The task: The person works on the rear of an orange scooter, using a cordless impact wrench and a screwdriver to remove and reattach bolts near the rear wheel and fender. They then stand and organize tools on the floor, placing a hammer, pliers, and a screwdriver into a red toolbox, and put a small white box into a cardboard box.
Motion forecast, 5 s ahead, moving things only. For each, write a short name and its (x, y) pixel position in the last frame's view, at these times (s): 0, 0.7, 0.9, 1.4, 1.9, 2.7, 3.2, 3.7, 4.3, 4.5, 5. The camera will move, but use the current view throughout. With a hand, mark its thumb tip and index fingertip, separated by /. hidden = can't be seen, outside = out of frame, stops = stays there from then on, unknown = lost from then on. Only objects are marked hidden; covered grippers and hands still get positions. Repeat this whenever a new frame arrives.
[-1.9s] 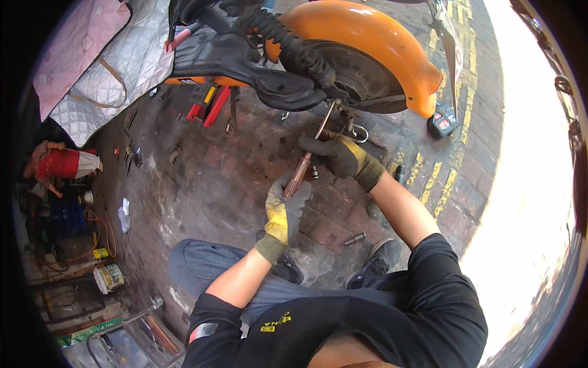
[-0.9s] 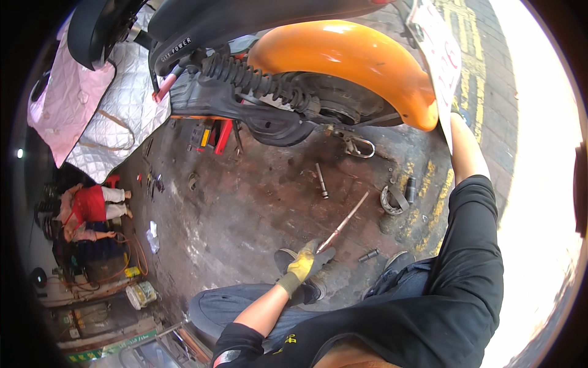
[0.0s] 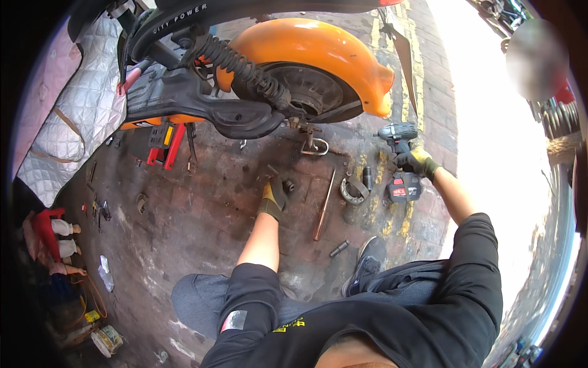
long screwdriver with reddish-brown handle: (324, 205) (324, 205) (324, 205) (324, 205) (324, 205) (324, 205) (324, 205) (324, 205) (324, 205) (324, 205) (304, 215)
cordless impact wrench: (401, 158) (307, 189) (298, 201) (301, 215) (294, 206) (289, 205) (292, 200) (295, 211) (387, 264) (406, 255) (435, 250)
long silver extension socket: (278, 178) (289, 164) (293, 159) (305, 143) (301, 132) (296, 130) (298, 126) (308, 137) (395, 157) (430, 144) (366, 168)
left hand: (285, 173)/(288, 174) (282, 130)/(293, 131) (290, 136)/(303, 140) (321, 156)/(324, 165) (311, 144)/(320, 151) (302, 141)/(314, 148) (305, 139)/(312, 148) (312, 153)/(320, 163) (392, 192)/(403, 196) (331, 185)/(323, 184) (296, 223)/(291, 219)
right hand: (396, 159)/(398, 154) (303, 201)/(300, 191) (293, 206)/(294, 186) (294, 209)/(301, 192) (290, 203)/(296, 184) (288, 199)/(296, 185) (289, 197)/(298, 183) (298, 210)/(307, 194) (408, 248)/(396, 226) (430, 240)/(412, 216) (400, 251)/(379, 242)

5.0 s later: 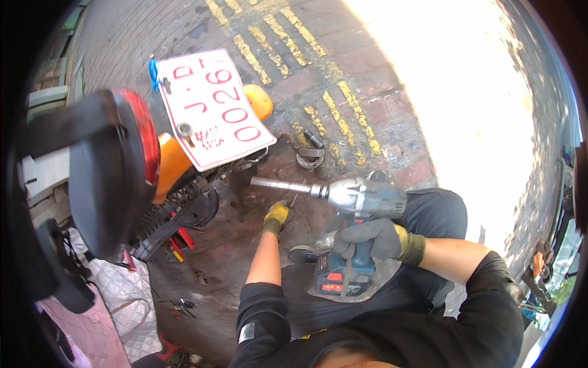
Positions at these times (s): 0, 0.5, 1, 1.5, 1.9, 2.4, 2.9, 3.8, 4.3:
long screwdriver with reddish-brown handle: (293, 201) (281, 273) hidden (77, 36) (86, 95) (189, 88) (165, 106) (153, 97) (157, 89)
cordless impact wrench: (358, 235) (413, 245) outside hidden (105, 51) (141, 79) (151, 86) stops
long silver extension socket: (283, 186) (323, 194) outside (97, 28) (105, 97) (150, 111) (162, 117) stops
left hand: (293, 209)/(290, 206) (276, 273)/(277, 266) outside (125, 0)/(122, 8) (117, 84)/(116, 91) (197, 89)/(193, 96) (162, 101)/(163, 103) (201, 109)/(204, 108) (207, 123)/(206, 133)
right hand: (345, 231)/(329, 230) (413, 236)/(387, 219) outside outside (105, 60)/(113, 67) (142, 88)/(149, 89) (154, 81)/(153, 86) (153, 81)/(158, 82) (160, 81)/(171, 85)

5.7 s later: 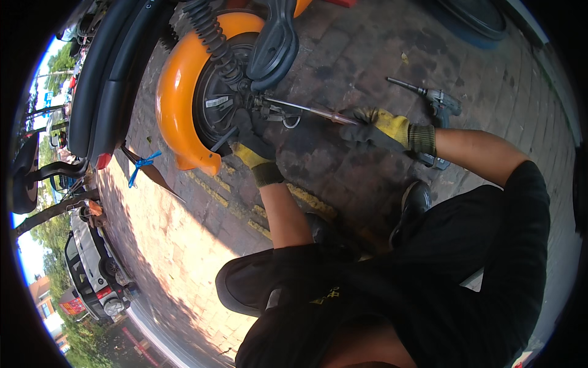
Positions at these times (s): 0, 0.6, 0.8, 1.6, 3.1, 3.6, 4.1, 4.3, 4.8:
long screwdriver with reddish-brown handle: (317, 111) (313, 110) (312, 110) (309, 111) (301, 119) (305, 126) (309, 129) (311, 129) (352, 131)
left hand: (242, 112)/(233, 105) (242, 111)/(233, 104) (242, 109)/(234, 102) (245, 111)/(237, 106) (246, 111)/(240, 110) (331, 134)/(322, 110) (304, 117)/(314, 104) (313, 121)/(317, 107) (364, 126)/(362, 134)
right hand: (343, 135)/(336, 126) (339, 132)/(332, 123) (339, 132)/(332, 123) (335, 131)/(330, 124) (329, 139)/(326, 128) (334, 123)/(314, 142) (344, 142)/(331, 150) (351, 126)/(333, 148) (438, 133)/(444, 128)

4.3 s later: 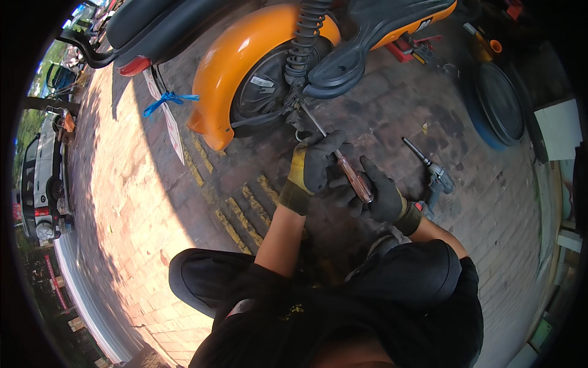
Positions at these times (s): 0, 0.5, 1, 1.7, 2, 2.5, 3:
long screwdriver with reddish-brown handle: (337, 154) (360, 170) (341, 189) hidden hidden hidden hidden
cordless impact wrench: (434, 191) (429, 196) (423, 195) (360, 182) (356, 176) stops
long silver extension socket: (415, 151) (415, 150) (404, 140) (317, 115) (312, 111) stops
left hand: (340, 147)/(347, 137) (371, 170)/(364, 176) (377, 144)/(368, 135) (334, 110)/(340, 118) (331, 107)/(335, 109) stops
right hand: (369, 167)/(342, 178) (422, 202)/(428, 199) (416, 202)/(415, 194) (341, 185)/(336, 185) (338, 180)/(335, 181) (337, 182)/(334, 179) (342, 180)/(341, 172)

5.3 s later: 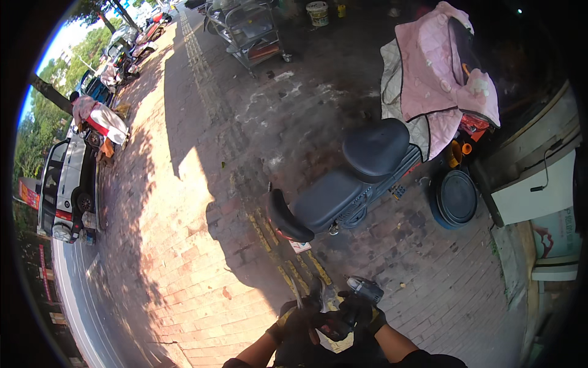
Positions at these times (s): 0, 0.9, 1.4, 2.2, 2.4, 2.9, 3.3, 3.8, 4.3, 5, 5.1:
long screwdriver with reddish-brown handle: (301, 308) (207, 173) (246, 99) (287, 128) (280, 132) (266, 137) (268, 144) (269, 143) (265, 152) (312, 75) (319, 60)
cordless impact wrench: (355, 304) (292, 303) (253, 238) (293, 131) (281, 137) (268, 141) (268, 147) (269, 145) (267, 155) (311, 78) (317, 64)
long silver extension socket: hidden (205, 165) (249, 92) (293, 125) (285, 129) (264, 136) (271, 141) (273, 139) (271, 149) (310, 70) (315, 55)
curved metal brake shoes: hidden (285, 213) (285, 213) (285, 213) (285, 213) (285, 213) (285, 213) (285, 212) (277, 196) (332, 122) (341, 115)
left hand: (315, 308)/(323, 303) (210, 169)/(222, 183) (256, 95)/(262, 106) (289, 125)/(293, 132) (284, 133)/(282, 139) (272, 141)/(264, 145) (272, 149)/(264, 151) (274, 146)/(266, 150) (263, 148)/(266, 151) (318, 71)/(320, 79) (323, 56)/(324, 66)
right hand: (351, 300)/(342, 295) (282, 298)/(283, 296) (258, 226)/(259, 230) (289, 120)/(295, 125) (292, 162)/(290, 163) (286, 226)/(282, 230) (269, 190)/(273, 200) (275, 202)/(273, 204) (271, 192)/(272, 194) (325, 116)/(329, 118) (330, 109)/(334, 112)

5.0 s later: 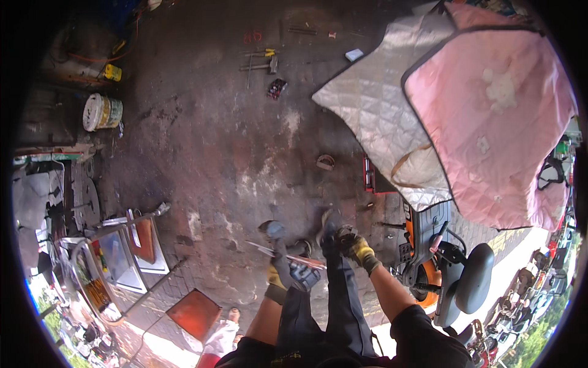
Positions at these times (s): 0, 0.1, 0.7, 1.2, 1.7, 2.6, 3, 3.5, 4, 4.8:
long screwdriver with reddish-brown handle: (287, 257) (266, 241) (260, 118) (260, 125) (275, 137) (275, 98) (281, 47) (304, 71) (303, 77) (303, 77)
cordless impact wrench: (288, 258) (270, 245) (261, 120) (261, 125) (277, 141) (276, 101) (284, 49) (298, 77) stops
long silver extension socket: (269, 253) (247, 240) (247, 162) (250, 114) (270, 128) (266, 91) (276, 44) (301, 67) (299, 73) (299, 73)
short silver socket: hidden hidden outside hidden hidden hidden hidden (310, 82) hidden hidden
black socket: hidden hidden (326, 5) hidden hidden hidden hidden (312, 92) stops
curved metal brake shoes: (345, 237) (340, 218) outside hidden hidden hidden hidden hidden hidden hidden
left hand: (280, 244)/(289, 240) (258, 229)/(273, 229) (254, 98)/(265, 108) (262, 111)/(267, 122) (280, 131)/(282, 144) (278, 91)/(279, 103) (283, 35)/(288, 45) (308, 65)/(304, 75) (295, 71)/(292, 73) (305, 36)/(302, 36)
right hand: (339, 246)/(337, 238) (333, 236)/(332, 226) (324, 1)/(324, 6) (318, 154)/(320, 159) (325, 172)/(317, 176) (317, 79)/(312, 80) (319, 97)/(317, 103) (324, 93)/(326, 100) (325, 83)/(342, 85) (321, 81)/(333, 84)

